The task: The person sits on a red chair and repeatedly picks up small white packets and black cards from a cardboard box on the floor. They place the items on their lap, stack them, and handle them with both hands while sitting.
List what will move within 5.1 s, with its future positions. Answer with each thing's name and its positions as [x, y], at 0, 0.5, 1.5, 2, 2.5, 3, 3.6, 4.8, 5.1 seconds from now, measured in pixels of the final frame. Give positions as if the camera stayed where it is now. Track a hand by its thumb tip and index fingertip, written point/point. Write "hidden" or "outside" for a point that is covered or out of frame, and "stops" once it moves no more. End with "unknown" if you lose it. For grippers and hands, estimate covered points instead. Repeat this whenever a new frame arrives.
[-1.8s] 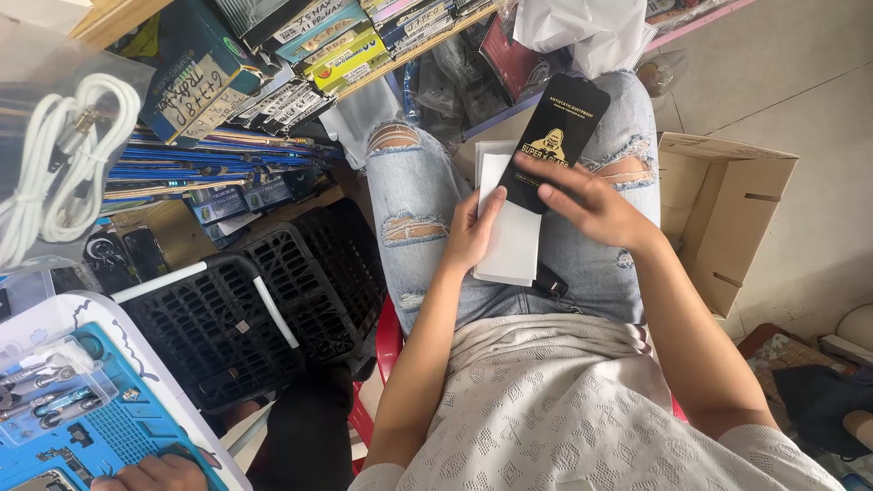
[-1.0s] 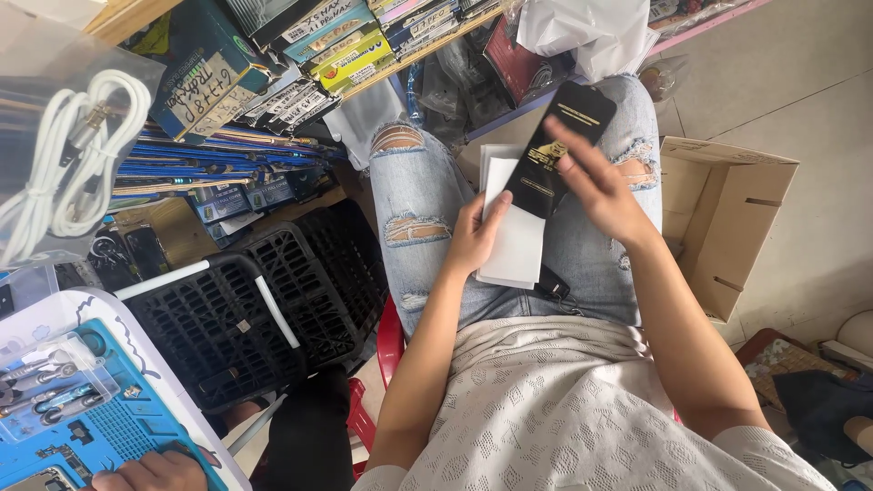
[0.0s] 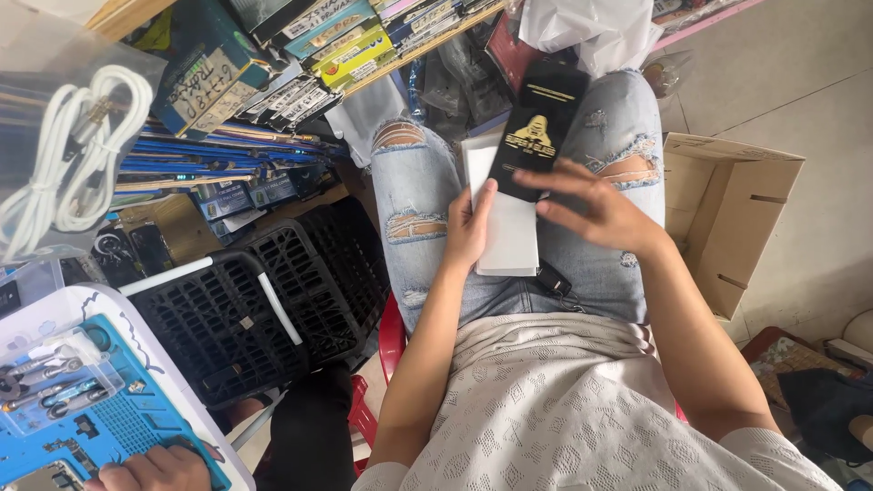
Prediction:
black screen protector with gold print: [537, 131] [543, 130] [599, 111] [565, 147] [553, 163] hidden hidden hidden hidden
white paper sleeve: [503, 215] [507, 215] [525, 223] [522, 230] [521, 233] [526, 235] [759, 187] [680, 189] hidden
stack of white packets: [494, 205] [494, 206] [499, 178] [500, 174] [500, 175] [521, 176] [548, 171] [522, 173] [505, 188]
left hand: [493, 184]/[499, 207] [504, 183]/[510, 209] [520, 203]/[523, 214] [527, 200]/[532, 199] [527, 208]/[532, 202] [526, 207]/[532, 205] [533, 192]/[551, 199] [539, 208]/[540, 201] [535, 217]/[522, 188]
right hand: [534, 211]/[513, 183] [566, 159]/[600, 88] [588, 143]/[595, 130] [551, 176]/[550, 160] [581, 159]/[593, 117] [555, 199]/[552, 180] [804, 208]/[808, 206] [763, 142]/[760, 133] [565, 197]/[569, 163]

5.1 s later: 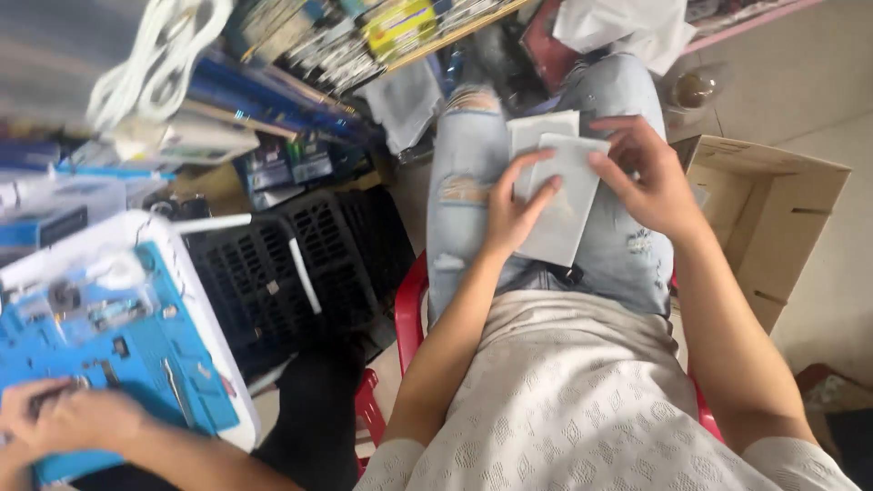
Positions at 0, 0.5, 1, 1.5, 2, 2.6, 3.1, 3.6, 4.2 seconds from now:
black screen protector with gold print: hidden hidden hidden [595, 164] [603, 158] [616, 149] [574, 172] stops
white paper sleeve: [562, 199] [554, 200] [548, 200] [558, 212] [552, 218] [538, 203] [539, 224] [540, 234] [533, 225]
stack of white packets: [535, 150] [515, 198] [510, 190] [514, 189] [521, 199] [513, 209] [516, 219] [516, 226] [515, 217]
left hand: [562, 179]/[551, 151] [540, 188]/[532, 173] [543, 203]/[531, 182] [546, 213]/[537, 192] [540, 216]/[549, 200] [528, 201]/[521, 171] [528, 208]/[539, 188] [531, 212]/[544, 193] [528, 206]/[522, 172]
right hand: [593, 160]/[598, 127] [591, 166]/[591, 150] [603, 148]/[586, 148] [623, 146]/[612, 151] [630, 148]/[640, 176] [649, 142]/[642, 139] [583, 190]/[582, 144] [606, 172]/[609, 126] [552, 227]/[531, 191]

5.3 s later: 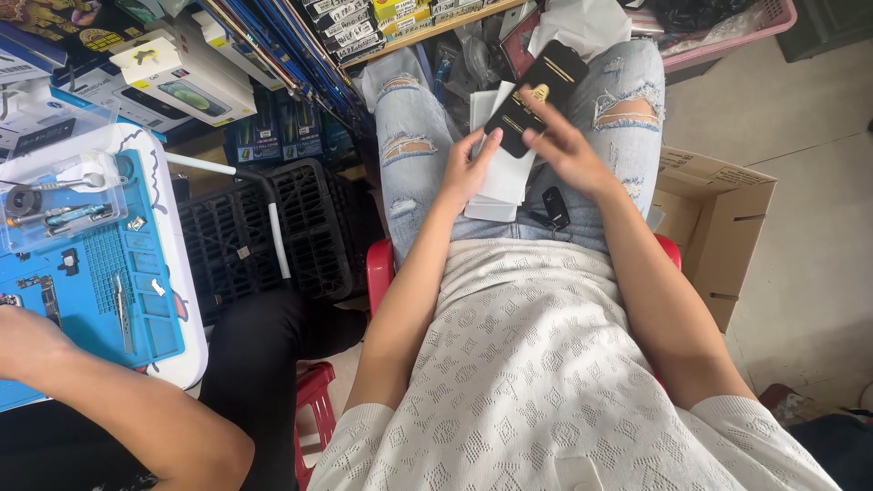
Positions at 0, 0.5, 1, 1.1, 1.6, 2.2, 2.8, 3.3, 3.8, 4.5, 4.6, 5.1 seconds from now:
black screen protector with gold print: [536, 98] [523, 89] [538, 103] [537, 103] [547, 110] [529, 94] [542, 94] [537, 116] [587, 70] [564, 90] [553, 100] [541, 110]
white paper sleeve: [506, 160] [503, 155] [508, 166] [507, 168] [515, 172] [504, 162] [510, 165] [513, 179] stops
stack of white packets: [491, 155] [489, 154] [491, 159] [491, 159] [494, 160] [489, 157] [491, 158] [487, 144] [494, 134] [493, 126] stops
left hand: [502, 133]/[507, 120] [492, 126]/[495, 116] [502, 135]/[511, 130] [502, 135]/[491, 126] [511, 143]/[521, 140] [499, 130]/[504, 119] [505, 136]/[514, 133] [501, 132]/[515, 126] [509, 139]/[519, 140] [507, 139]/[516, 146] stops
right hand: [523, 131]/[521, 89] [527, 139]/[512, 115] [529, 133]/[525, 89] [520, 151]/[503, 115] [569, 95]/[570, 60] [520, 151]/[501, 134] [570, 99]/[576, 92] [552, 118]/[551, 123] [586, 91]/[598, 81] [573, 104]/[565, 94] [563, 114]/[561, 117] [554, 124]/[572, 70]

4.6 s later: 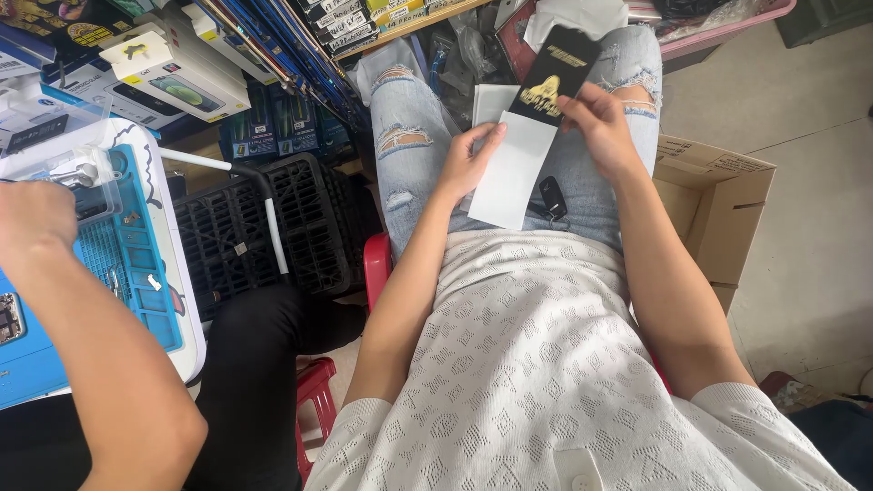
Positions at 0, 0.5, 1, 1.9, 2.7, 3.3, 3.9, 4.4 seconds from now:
black screen protector with gold print: [548, 87] [536, 98] [515, 109] hidden hidden hidden hidden hidden
white paper sleeve: [511, 170] [510, 169] [500, 166] [737, 80] [660, 203] stops
stack of white packets: [488, 116] [487, 115] [479, 111] [495, 156] [500, 158] [500, 157] [495, 151] [492, 153]
left hand: [502, 128]/[512, 135] [501, 127]/[511, 137] [490, 120]/[500, 124] [511, 142]/[519, 135] [514, 144]/[521, 134] [508, 140]/[519, 138] [513, 136]/[513, 118] [509, 128]/[507, 103]
right hand: [559, 101]/[557, 105] [549, 112]/[567, 56] [529, 129]/[527, 100] [780, 92]/[783, 88] [676, 211]/[680, 214] [706, 135]/[699, 130] [537, 97]/[529, 92] [534, 106]/[540, 84]

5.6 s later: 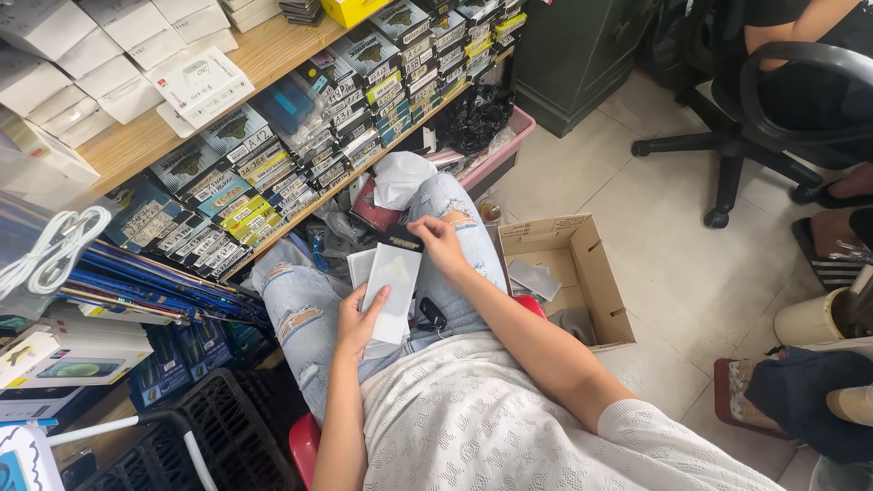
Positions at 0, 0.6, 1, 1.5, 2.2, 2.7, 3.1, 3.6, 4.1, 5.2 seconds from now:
black screen protector with gold print: [404, 239] [390, 231] [420, 208] [384, 248] [372, 245] [382, 248] [380, 246] [387, 252] [376, 247] [390, 246]
white paper sleeve: [391, 281] [380, 290] [372, 286] [378, 300] [371, 300] [377, 300] [381, 306] [391, 301] stops
left hand: [397, 286]/[395, 289] [384, 282]/[384, 286] [370, 280]/[373, 279] [373, 277]/[381, 288] [362, 279]/[369, 282] [368, 278]/[375, 281] [366, 281]/[369, 281] [373, 280]/[369, 279] [363, 282]/[360, 272] [375, 281]/[383, 271]
right hand: [409, 224]/[405, 231] [388, 243]/[392, 253] [429, 201]/[430, 216] [391, 240]/[403, 206] [372, 279]/[355, 259] [390, 238]/[381, 212] [375, 287]/[357, 261] [394, 233]/[390, 204] [368, 288]/[352, 276] [395, 232]/[395, 200]

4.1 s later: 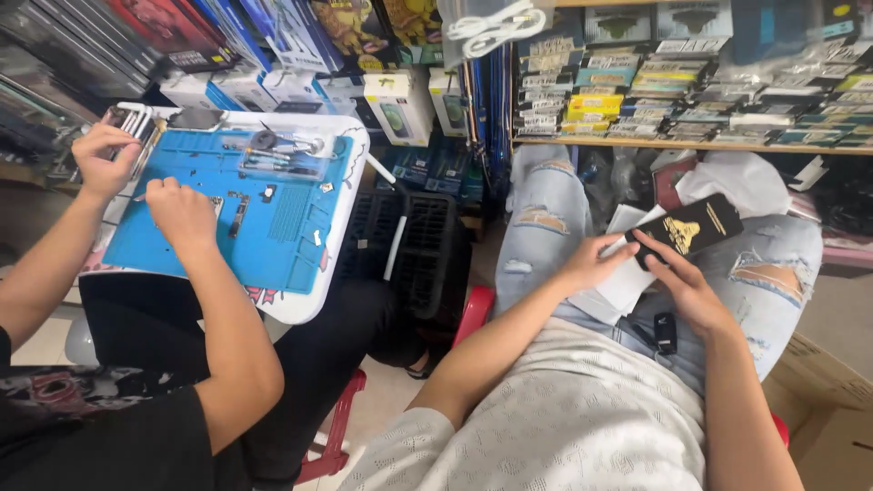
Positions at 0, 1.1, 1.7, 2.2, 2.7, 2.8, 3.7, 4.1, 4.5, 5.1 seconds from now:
black screen protector with gold print: [683, 230] [695, 242] [698, 234] [691, 222] [698, 237] [695, 232] [692, 230] [693, 229] [701, 242] [698, 238]
white paper sleeve: [626, 273] [637, 278] [639, 275] [632, 267] [643, 279] [639, 277] [634, 274] [635, 272] [638, 282] [635, 281]
stack of white packets: [610, 269] [620, 269] stops
left hand: [637, 247]/[625, 232] [648, 256]/[652, 252] [650, 251]/[654, 248] [635, 240]/[635, 239] [658, 252]/[661, 251] [653, 249]/[654, 247] [646, 247]/[653, 251] [644, 246]/[635, 259] [651, 256]/[659, 254] [652, 250]/[654, 256]
right hand: [646, 258]/[634, 233] [722, 236]/[755, 208] [694, 242]/[698, 214] [656, 262]/[652, 231] [726, 242]/[769, 216] [706, 246]/[739, 216] [723, 241]/[744, 213] [659, 261]/[659, 226] [711, 242]/[717, 213] [641, 279]/[643, 236]

